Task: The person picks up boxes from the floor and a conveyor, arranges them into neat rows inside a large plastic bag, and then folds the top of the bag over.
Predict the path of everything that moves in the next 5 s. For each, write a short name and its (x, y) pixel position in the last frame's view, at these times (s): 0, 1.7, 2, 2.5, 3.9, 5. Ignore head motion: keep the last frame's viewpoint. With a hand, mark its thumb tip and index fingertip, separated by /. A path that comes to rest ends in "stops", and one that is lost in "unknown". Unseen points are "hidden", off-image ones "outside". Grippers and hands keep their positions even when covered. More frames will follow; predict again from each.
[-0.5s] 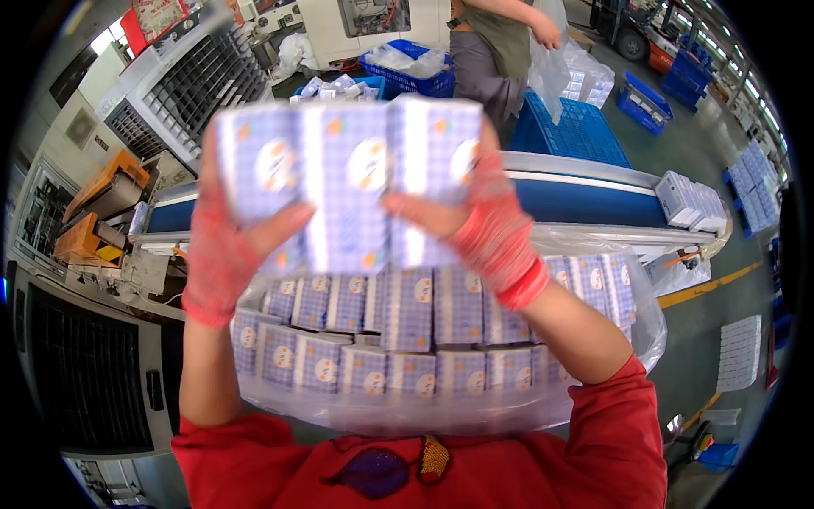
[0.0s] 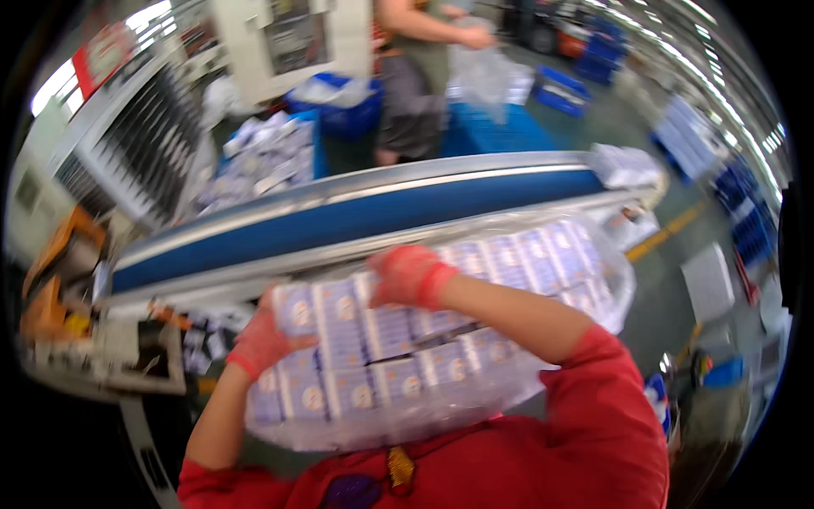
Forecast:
bunch of three purple tissue packs: (343, 322) (299, 329) (280, 333) (300, 320) stops
single purple tissue pack: (608, 165) (558, 130) (396, 310) (214, 311) (230, 312) (216, 333)
large clear plastic bag: (439, 333) (439, 333) (439, 333) (439, 333) (417, 324) (495, 299)
left hand: (306, 343)/(268, 286) (259, 304)/(241, 297) (267, 310)/(260, 302) (212, 259)/(265, 255) (188, 309)/(180, 280) (560, 283)/(552, 251)
right hand: (365, 309)/(371, 279) (564, 140)/(550, 129) (440, 302)/(390, 249) (239, 275)/(239, 246) (264, 331)/(257, 311) (643, 245)/(643, 233)

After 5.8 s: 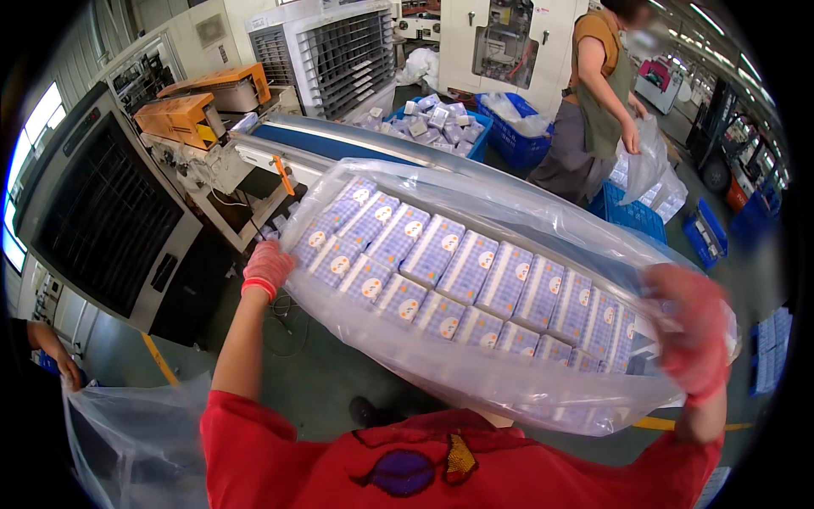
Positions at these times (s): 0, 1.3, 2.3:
large clear plastic bag: (483, 295) (337, 275) hidden
left hand: (301, 252)/(284, 242) (270, 258)/(272, 248) (142, 352)/(147, 354)
right hand: (663, 317)/(672, 294) (356, 143)/(359, 127) (171, 301)/(178, 301)

